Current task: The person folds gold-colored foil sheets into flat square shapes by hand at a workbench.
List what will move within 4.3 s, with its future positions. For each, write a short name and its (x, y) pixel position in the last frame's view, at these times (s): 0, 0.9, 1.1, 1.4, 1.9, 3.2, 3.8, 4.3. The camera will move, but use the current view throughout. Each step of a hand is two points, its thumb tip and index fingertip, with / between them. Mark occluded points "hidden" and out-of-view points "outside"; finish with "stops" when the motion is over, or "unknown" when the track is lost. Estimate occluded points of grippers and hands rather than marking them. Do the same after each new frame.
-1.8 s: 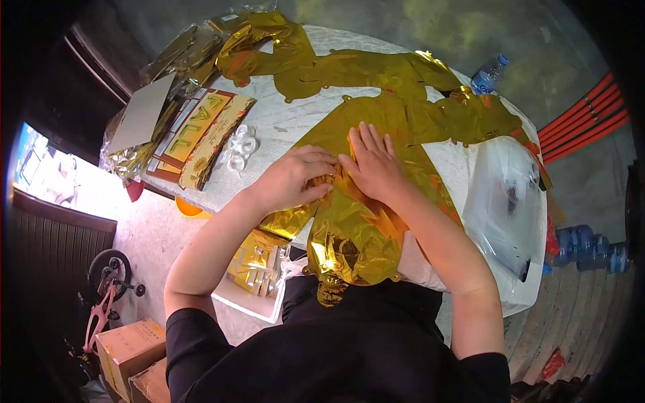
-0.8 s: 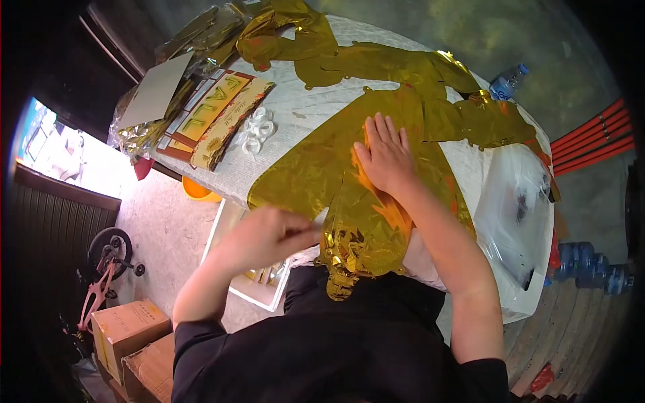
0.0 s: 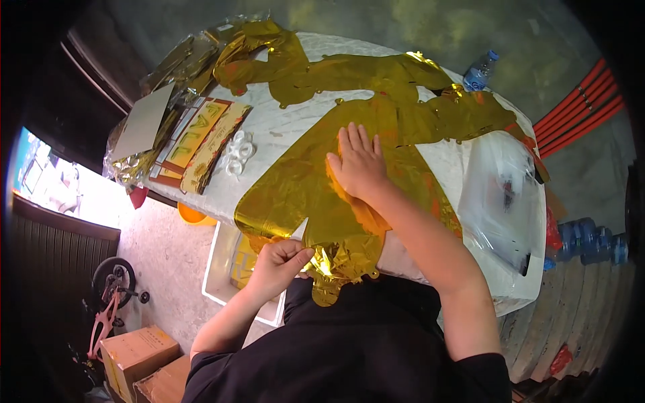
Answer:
gold foil balloon sheet: (345, 186) (356, 183) (359, 184) (359, 184) (359, 184) (375, 180) (357, 175) (355, 176)
left hand: (311, 250)/(310, 262) (302, 252)/(295, 266) (302, 253)/(299, 265) (282, 243)/(282, 250) (382, 129)/(386, 123) (385, 135)/(393, 124) (379, 134)/(385, 123) (377, 133)/(385, 122)

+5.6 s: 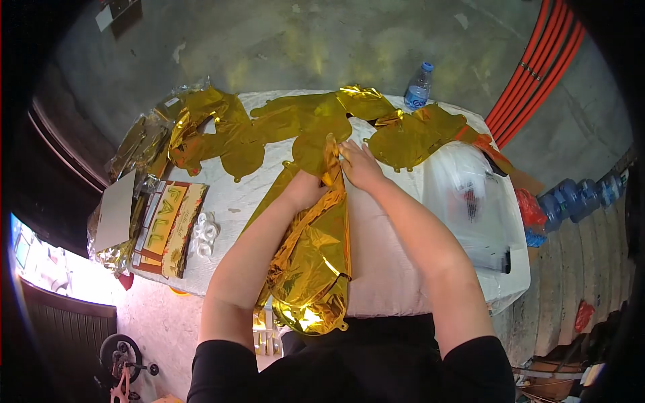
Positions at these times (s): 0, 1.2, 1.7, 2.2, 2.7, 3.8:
left hand: (328, 184)/(330, 163) (325, 185)/(315, 184) (322, 183)/(318, 182) (321, 182)/(315, 185) (322, 184)/(315, 184) (319, 179)/(326, 159)
right hand: (344, 162)/(339, 147) (334, 231)/(337, 198) (321, 245)/(329, 204) (315, 271)/(315, 233) (316, 300)/(308, 260) (318, 242)/(329, 205)

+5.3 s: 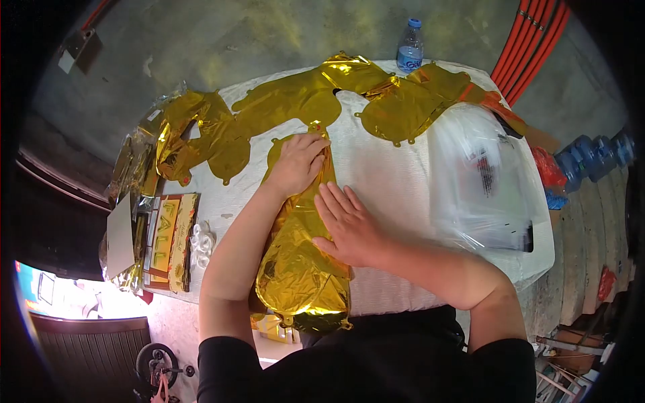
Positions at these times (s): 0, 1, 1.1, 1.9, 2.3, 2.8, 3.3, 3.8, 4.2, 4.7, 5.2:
gold foil balloon sheet: (302, 222) (296, 222) (291, 228) (286, 249) (282, 253) (283, 249) (288, 252) (302, 242) stops
left hand: (320, 159)/(327, 144) (303, 146)/(305, 130) (288, 150)/(289, 140) (270, 288)/(262, 270) (243, 306)/(231, 297) (230, 309)/(219, 303) (256, 317)/(227, 298) (315, 323)/(313, 305) (300, 316)/(299, 295) (300, 274)/(287, 240) (294, 261)/(285, 238)
right hand: (315, 239)/(320, 196) (310, 263)/(307, 215) stops

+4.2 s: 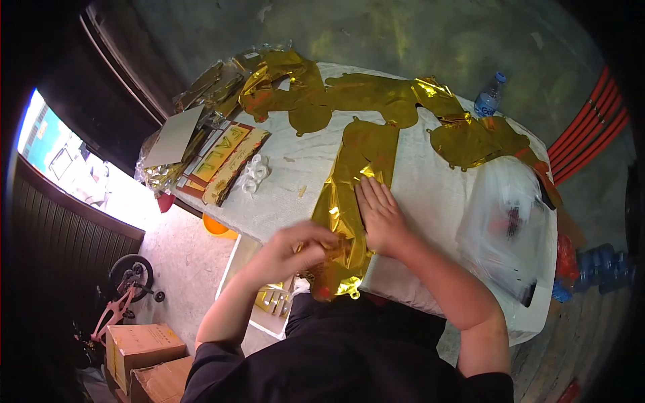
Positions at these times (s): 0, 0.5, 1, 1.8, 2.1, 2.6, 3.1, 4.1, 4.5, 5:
gold foil balloon sheet: (353, 205) (350, 204) (350, 204) (348, 205) (349, 204) (350, 205) (351, 204) (347, 204) (350, 218) (351, 220)
left hand: (324, 258)/(331, 241) (334, 230)/(337, 197) (334, 218)/(336, 195) (329, 209)/(329, 193) (332, 203)/(335, 186) (334, 205)/(336, 186) (335, 208)/(336, 185) (304, 226)/(313, 216) (305, 270)/(312, 259) (317, 247)/(328, 236)
right hand: (359, 220)/(361, 184) (364, 217)/(362, 185) (361, 215)/(362, 184) (349, 227)/(352, 190) (349, 227)/(352, 190) (369, 212)/(371, 180) (368, 214)/(371, 181) (361, 216)/(357, 187) (364, 235)/(354, 204) (366, 242)/(355, 212)

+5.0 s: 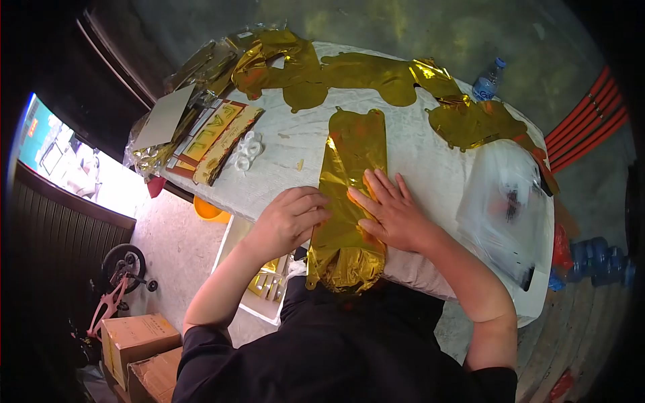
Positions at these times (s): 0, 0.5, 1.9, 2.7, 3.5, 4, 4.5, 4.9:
gold foil balloon sheet: (350, 196) (352, 192) (359, 159) stops
left hand: (314, 225)/(327, 213) (320, 214)/(334, 206) (337, 177)/(337, 171) (333, 214)/(348, 188) (332, 213)/(344, 187) (333, 214)/(346, 189) (328, 208)/(341, 184) (321, 156)/(331, 146)
right hand: (365, 221)/(353, 189) (372, 212)/(363, 180) (380, 180)/(387, 161) (382, 178)/(388, 159) (383, 203)/(392, 161) (360, 184)/(365, 155) (353, 196)/(365, 158) (353, 196)/(365, 158)

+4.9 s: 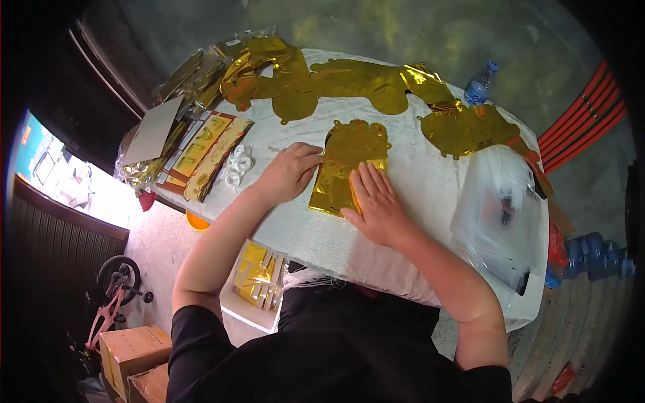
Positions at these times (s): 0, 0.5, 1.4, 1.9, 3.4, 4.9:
gold foil balloon sheet: (350, 169) (349, 169) (350, 165) (349, 167) (357, 193) (359, 223)
left hand: (312, 169)/(322, 160) (331, 148)/(326, 149) (332, 146)/(324, 142) (336, 142)/(333, 146) (332, 172)/(327, 175) (342, 241)/(347, 211)

